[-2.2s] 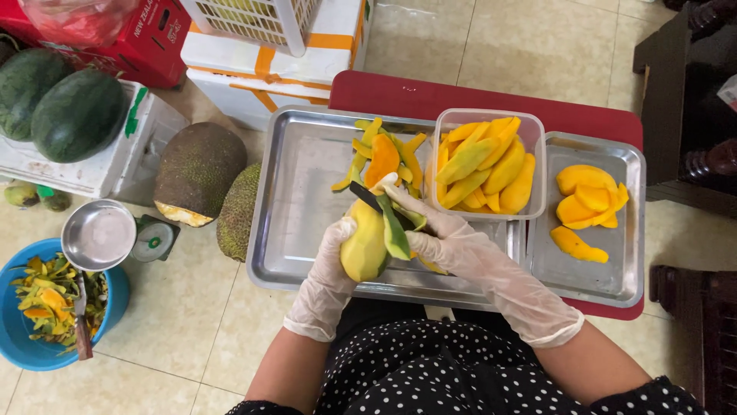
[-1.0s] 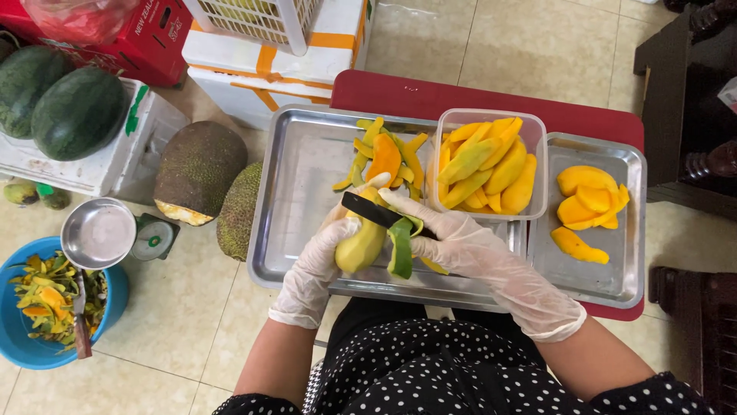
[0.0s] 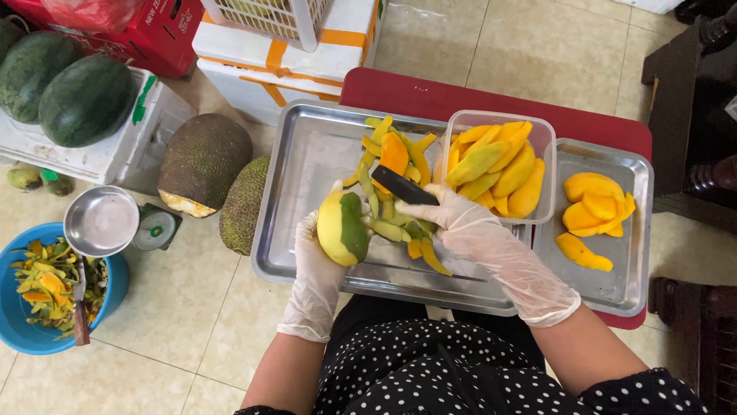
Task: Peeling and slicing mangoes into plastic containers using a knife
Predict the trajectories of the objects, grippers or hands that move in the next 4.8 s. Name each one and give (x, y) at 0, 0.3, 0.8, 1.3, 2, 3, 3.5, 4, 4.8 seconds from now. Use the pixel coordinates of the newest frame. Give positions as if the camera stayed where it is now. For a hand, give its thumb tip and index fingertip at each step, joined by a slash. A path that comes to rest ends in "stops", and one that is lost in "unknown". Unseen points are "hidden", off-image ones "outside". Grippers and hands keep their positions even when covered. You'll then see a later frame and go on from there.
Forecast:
green-skinned mango with yellow flesh: (342, 228) (344, 219) (360, 206) (366, 209) (386, 214) (395, 216) (400, 219) (392, 216) (385, 218)
black-bladed knife with wooden handle: (435, 206) (433, 212) (439, 248) (444, 254) (455, 223) (454, 255) (440, 250) (447, 249) (434, 234)
left hand: (320, 205)/(347, 192) (319, 196)/(352, 184) (341, 184)/(354, 175) (349, 182)/(360, 178) (368, 187)/(385, 185) (383, 181)/(402, 185) (396, 189)/(401, 183) (375, 182)/(395, 175) (370, 182)/(385, 182)
right hand: (433, 227)/(395, 202) (421, 225)/(404, 171) (419, 261)/(410, 188) (417, 268)/(411, 203) (434, 238)/(442, 162) (424, 265)/(419, 217) (414, 265)/(414, 206) (420, 256)/(419, 196) (410, 238)/(410, 186)

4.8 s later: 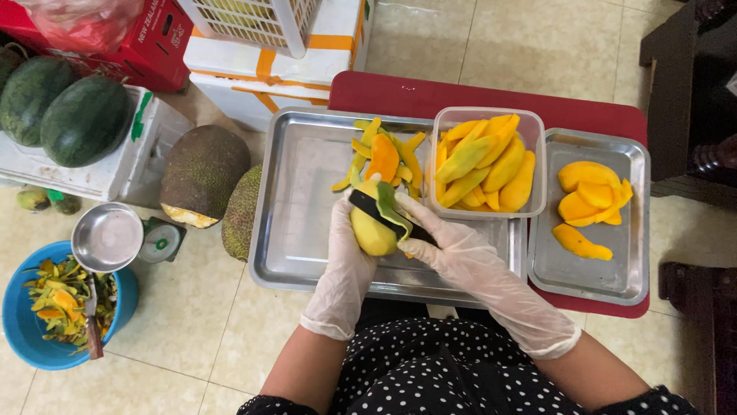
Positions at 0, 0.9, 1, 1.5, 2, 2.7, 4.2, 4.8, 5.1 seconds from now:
green-skinned mango with yellow flesh: (374, 221) (374, 225) (374, 225) (358, 243) (343, 222) (357, 221) (370, 236) (351, 222) (352, 212)
black-bladed knife with wooden handle: (421, 235) (410, 217) (410, 216) (405, 235) (408, 259) (399, 246) (405, 212) (430, 257) (429, 267)
left hand: (357, 186)/(373, 186) (361, 192)/(361, 176) (365, 196)/(365, 180) (347, 213)/(364, 206) (316, 195)/(343, 193) (335, 190)/(353, 185) (356, 209)/(358, 193) (334, 199)/(344, 182) (337, 192)/(353, 181)
right hand: (397, 240)/(396, 188) (391, 208)/(390, 178) (393, 208)/(392, 182) (388, 199)/(386, 234) (367, 269)/(363, 203) (371, 258)/(370, 197) (382, 219)/(380, 181) (410, 237)/(405, 228) (397, 281)/(397, 215)

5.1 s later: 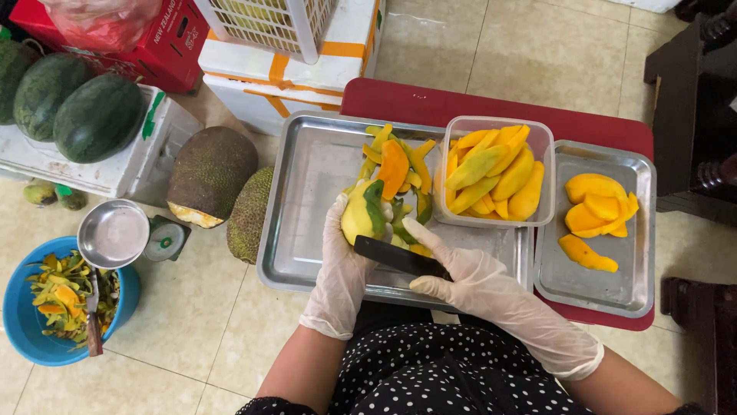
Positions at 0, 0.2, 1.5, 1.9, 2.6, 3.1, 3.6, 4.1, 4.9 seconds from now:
green-skinned mango with yellow flesh: (363, 213) (366, 213) (383, 225) (386, 224) (387, 222) (389, 236) (374, 240) (373, 232) (386, 215)
black-bladed knife with wooden handle: (440, 270) (442, 265) (437, 241) (431, 234) (442, 239) (436, 223) (435, 233) (441, 240) (433, 255)
left hand: (349, 194)/(365, 184) (351, 194)/(371, 186) (373, 197)/(383, 182) (375, 198)/(381, 179) (373, 192)/(376, 176) (376, 200)/(388, 192) (370, 212)/(394, 207) (360, 207)/(396, 212) (369, 198)/(401, 198)
right hand: (408, 283)/(409, 218) (409, 277)/(412, 215) (402, 246)/(408, 184) (399, 242)/(406, 180) (410, 243)/(411, 184) (410, 225)/(410, 181) (416, 228)/(406, 196) (432, 219)/(421, 199) (406, 268)/(409, 207)

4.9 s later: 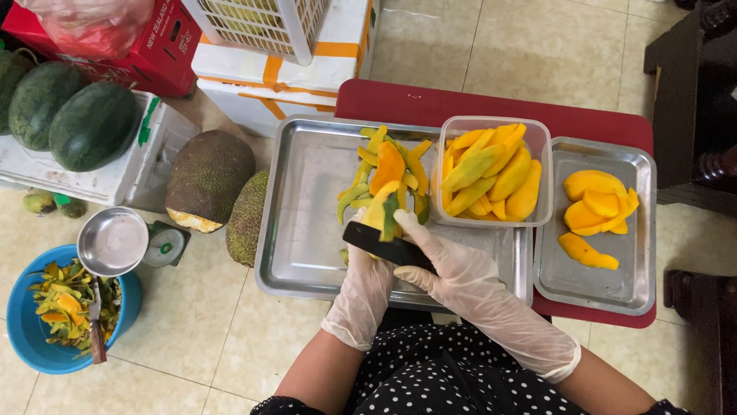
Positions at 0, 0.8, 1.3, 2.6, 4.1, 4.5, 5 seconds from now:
green-skinned mango with yellow flesh: (381, 219) (386, 231) (390, 236) (370, 253) (376, 244) (375, 242) (387, 249)
black-bladed knife with wooden handle: (427, 261) (432, 255) (427, 240) (409, 230) (449, 254) (430, 268) (427, 248)
left hand: (364, 202)/(396, 201) (375, 197)/(394, 197) (383, 210)/(398, 206) (359, 232)/(388, 237) (360, 223)/(398, 221) (363, 222)/(380, 214) (376, 218)/(387, 213)
right hand: (401, 273)/(402, 213) (401, 253)/(406, 192) (401, 249)/(402, 191) (383, 213)/(389, 211) (431, 231)/(416, 213) (402, 276)/(399, 215) (403, 256)/(403, 194)

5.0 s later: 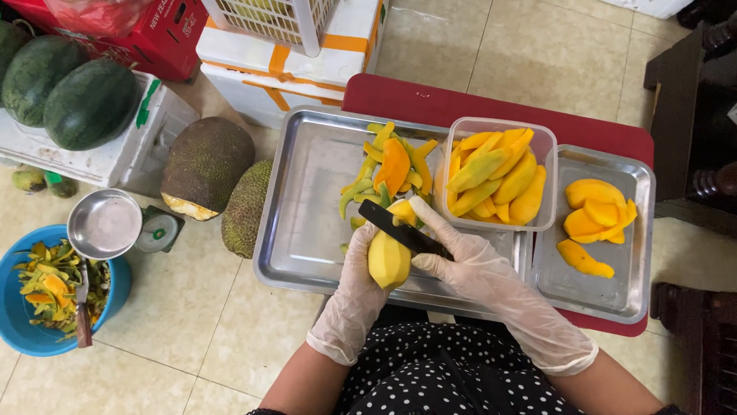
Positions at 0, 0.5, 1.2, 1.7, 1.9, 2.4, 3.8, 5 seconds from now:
green-skinned mango with yellow flesh: (391, 246) (386, 239) (390, 254) (360, 261) (356, 269) (357, 270) (339, 232) (475, 198)
black-bladed knife with wooden handle: (433, 247) (439, 248) (435, 227) (445, 245) (445, 248) (436, 277) (439, 257) (529, 305)
left hand: (383, 214)/(393, 209) (377, 202)/(389, 202) (380, 223)/(386, 213) (340, 236)/(390, 226) (336, 245)/(388, 223) (339, 241)/(391, 226) (320, 216)/(349, 201) (462, 172)/(489, 154)
right hand: (409, 253)/(411, 191) (412, 257)/(413, 197) (415, 239)/(415, 185) (424, 226)/(409, 205) (426, 234)/(411, 193) (398, 296)/(391, 221) (422, 240)/(405, 224) (511, 315)/(523, 234)

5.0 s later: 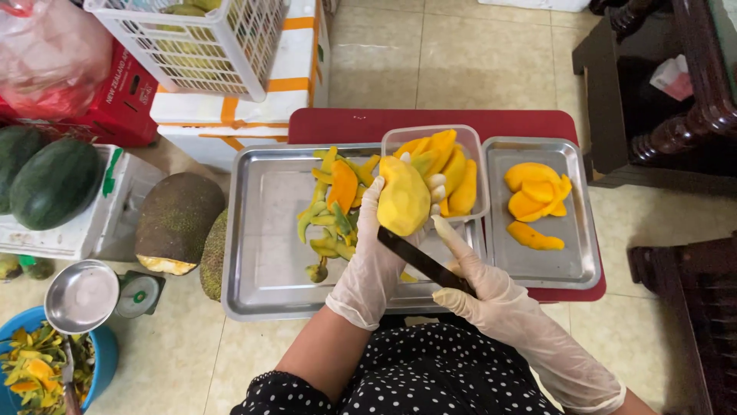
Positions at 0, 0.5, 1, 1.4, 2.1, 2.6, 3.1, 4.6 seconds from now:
green-skinned mango with yellow flesh: (403, 197) (434, 203) (444, 217) (459, 228) (457, 240) (460, 249) (469, 252) (509, 259)
black-bladed knife with wooden handle: (454, 281) (486, 283) (492, 284) (491, 260) (494, 267) (495, 256) (507, 256) (544, 259)
left hand: (384, 177)/(407, 156) (408, 175)/(448, 176) (428, 177)/(448, 177) (440, 174)/(456, 179) (446, 195)/(463, 199) (462, 220)/(473, 232) (477, 223)/(489, 247) (517, 247)/(531, 273)
right hand: (437, 293)/(441, 220) (468, 291)/(468, 231) (473, 289)/(471, 235) (473, 266)/(475, 209) (477, 274)/(478, 214) (474, 269)/(478, 208) (487, 269)/(488, 209) (541, 273)/(528, 234)

